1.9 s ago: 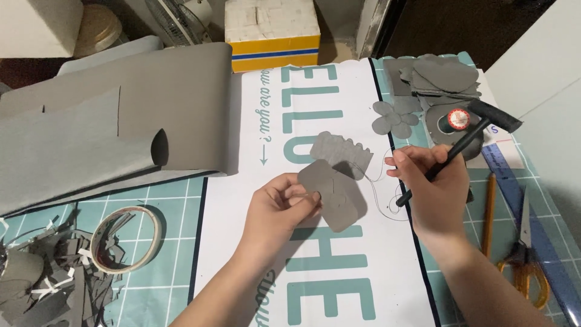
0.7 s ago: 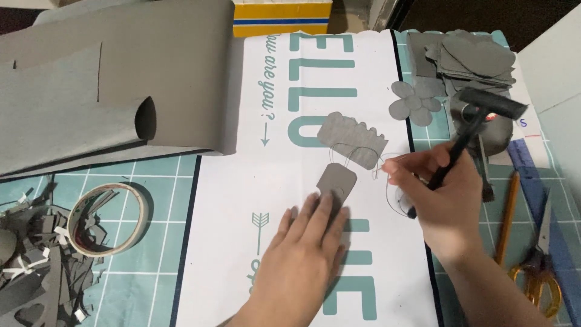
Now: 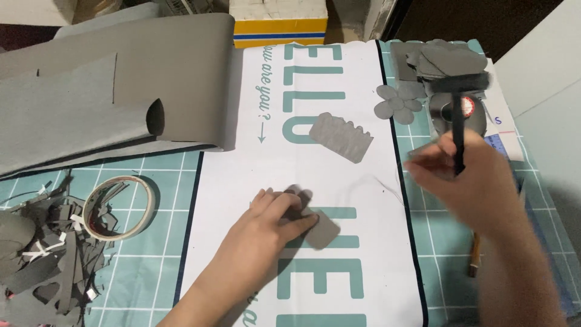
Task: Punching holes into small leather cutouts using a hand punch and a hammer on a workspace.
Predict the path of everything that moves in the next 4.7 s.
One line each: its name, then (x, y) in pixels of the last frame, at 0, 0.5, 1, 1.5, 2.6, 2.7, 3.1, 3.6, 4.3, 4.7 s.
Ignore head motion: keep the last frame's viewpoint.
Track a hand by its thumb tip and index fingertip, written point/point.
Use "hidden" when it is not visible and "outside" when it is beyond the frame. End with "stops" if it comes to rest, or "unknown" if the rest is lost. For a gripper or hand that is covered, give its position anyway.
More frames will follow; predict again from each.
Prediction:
small black hammer: (458, 123) (450, 133) (460, 276) (495, 208) (455, 174) (445, 153) (378, 147) (387, 139) (383, 140) (381, 142)
notched gray leather cutout: (311, 221) (315, 211) hidden hidden (336, 198) (318, 217) (323, 209) (337, 206) stops
needle with black thread: (405, 163) (398, 167) (386, 185) (371, 196) (365, 187) (356, 185) (328, 192) (335, 182) stops
left hand: (276, 236)/(315, 217) (314, 245)/(321, 220) (368, 189)/(382, 193) (365, 186)/(367, 181) (344, 198)/(339, 171) (304, 195)/(306, 189) (326, 252)/(315, 212) (333, 249)/(329, 202) (328, 223)/(327, 198) (327, 223)/(326, 196)
right hand: (413, 170)/(443, 164) (405, 172)/(409, 166) (405, 200)/(437, 239) (432, 229)/(422, 169) (386, 188)/(420, 197) (374, 179)/(416, 183) (333, 191)/(373, 178) (341, 175)/(375, 168) (337, 179)/(368, 174) (337, 181)/(370, 175)

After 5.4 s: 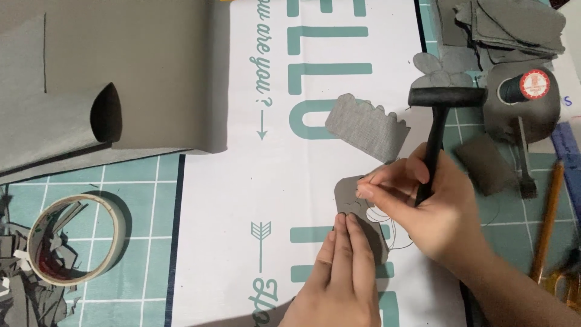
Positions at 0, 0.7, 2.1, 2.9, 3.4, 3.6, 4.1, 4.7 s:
small black hammer: (435, 141) (431, 139) (415, 176) (395, 178) (456, 220) (439, 237) (421, 245) (415, 246)
needle with black thread: (358, 193) (355, 193) (350, 199) (370, 210) (377, 206) (374, 212) (369, 210) (367, 211)
left hand: (359, 270)/(355, 226) (360, 271)/(354, 226) (358, 270)/(357, 227) (367, 217)/(366, 218) (366, 216)/(364, 216) (368, 217)/(366, 219) (365, 215)/(360, 212) (361, 216)/(361, 213)
right hand: (367, 192)/(417, 185) (363, 193)/(411, 185) (360, 203)/(368, 199) (364, 216)/(400, 212) (464, 261)/(459, 205) (441, 276)/(430, 220) (435, 283)/(411, 229) (431, 281)/(406, 229)

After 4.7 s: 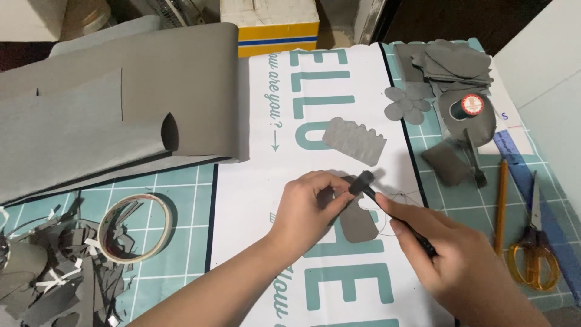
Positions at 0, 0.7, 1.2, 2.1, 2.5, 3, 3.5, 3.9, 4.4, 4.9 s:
small black hammer: (389, 210) (388, 211) (392, 208) (432, 164) (370, 161) (397, 141) (395, 140) (396, 140) (395, 141) (394, 146)
left hand: (351, 195)/(350, 193) (351, 195)/(348, 194) (352, 194)/(350, 194) (356, 210)/(350, 180) (335, 229)/(341, 202) (343, 230)/(343, 198) stops
right hand: (402, 233)/(381, 199) (400, 233)/(382, 198) (403, 232)/(385, 198) (399, 198)/(414, 175) (351, 201)/(365, 196) (357, 188)/(392, 178) (361, 187)/(396, 172) (361, 187)/(395, 172) (360, 189)/(395, 176) (358, 188)/(392, 182)

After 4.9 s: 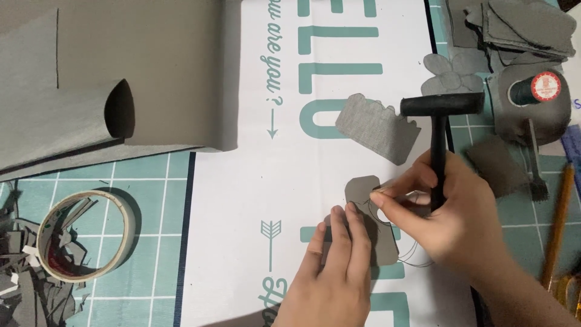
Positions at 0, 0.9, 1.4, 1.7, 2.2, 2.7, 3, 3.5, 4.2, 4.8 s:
small black hammer: (438, 145) (405, 163) (454, 221) (437, 229) (422, 232) (424, 231) (440, 228) (433, 233) (431, 229) (484, 215)
needle with black thread: (370, 197) (378, 204) (387, 202) (383, 204) (377, 206) stops
left hand: (362, 261)/(357, 212) (379, 210)/(381, 207) (373, 210)/(378, 210) (374, 209)/(378, 210) (371, 209)/(370, 211) stops
right hand: (378, 197)/(430, 196) (379, 209)/(408, 206) (457, 256)/(458, 219) (456, 267)/(435, 211) (444, 271)/(420, 221) (448, 269)/(420, 220) (454, 269)/(441, 218) (452, 267)/(426, 217) (443, 263)/(424, 216) (476, 249)/(498, 187)

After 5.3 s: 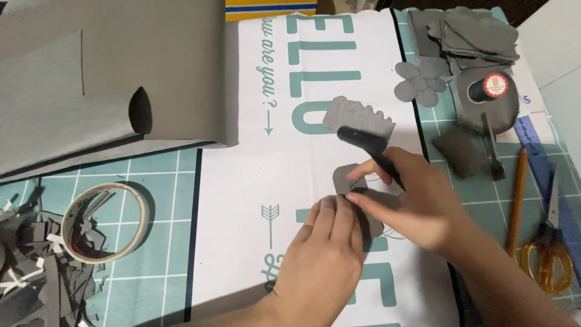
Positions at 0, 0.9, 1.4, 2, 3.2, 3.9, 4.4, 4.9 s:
small black hammer: (379, 158) (412, 126) (412, 126) (400, 143) (417, 203) (413, 199) (408, 200) (412, 195)
needle with black thread: (350, 186) (359, 178) (359, 176) (354, 179) (368, 181) stops
left hand: (348, 234)/(350, 201) (352, 230)/(348, 193) (354, 227)/(347, 194) (350, 215)/(347, 200) (360, 186)/(361, 188) stops
right hand: (355, 196)/(356, 181) (366, 176)/(411, 164) (364, 176)/(412, 166) (359, 182)/(396, 182) (443, 234)/(421, 206) (437, 229)/(417, 190) (429, 227)/(409, 190) (433, 227)/(414, 188)

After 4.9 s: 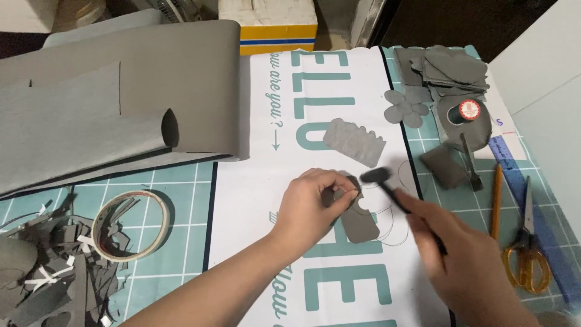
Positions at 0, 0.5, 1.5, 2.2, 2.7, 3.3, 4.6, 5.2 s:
small black hammer: (399, 202) (398, 207) (396, 209) (383, 160) (401, 143) (404, 137) (393, 154) (389, 150)
left hand: (353, 193)/(354, 198) (353, 194)/(355, 198) (355, 193)/(355, 197) (348, 244)/(353, 216) (355, 235)/(353, 202) (356, 227)/(350, 200) (349, 201)/(340, 188) (361, 188)/(362, 187)
right hand: (418, 229)/(400, 195) (420, 236)/(401, 197) (415, 232)/(397, 203) (359, 198)/(364, 184) (362, 189)/(396, 177) (367, 189)/(399, 168) (361, 192)/(382, 182) (353, 204)/(371, 171)

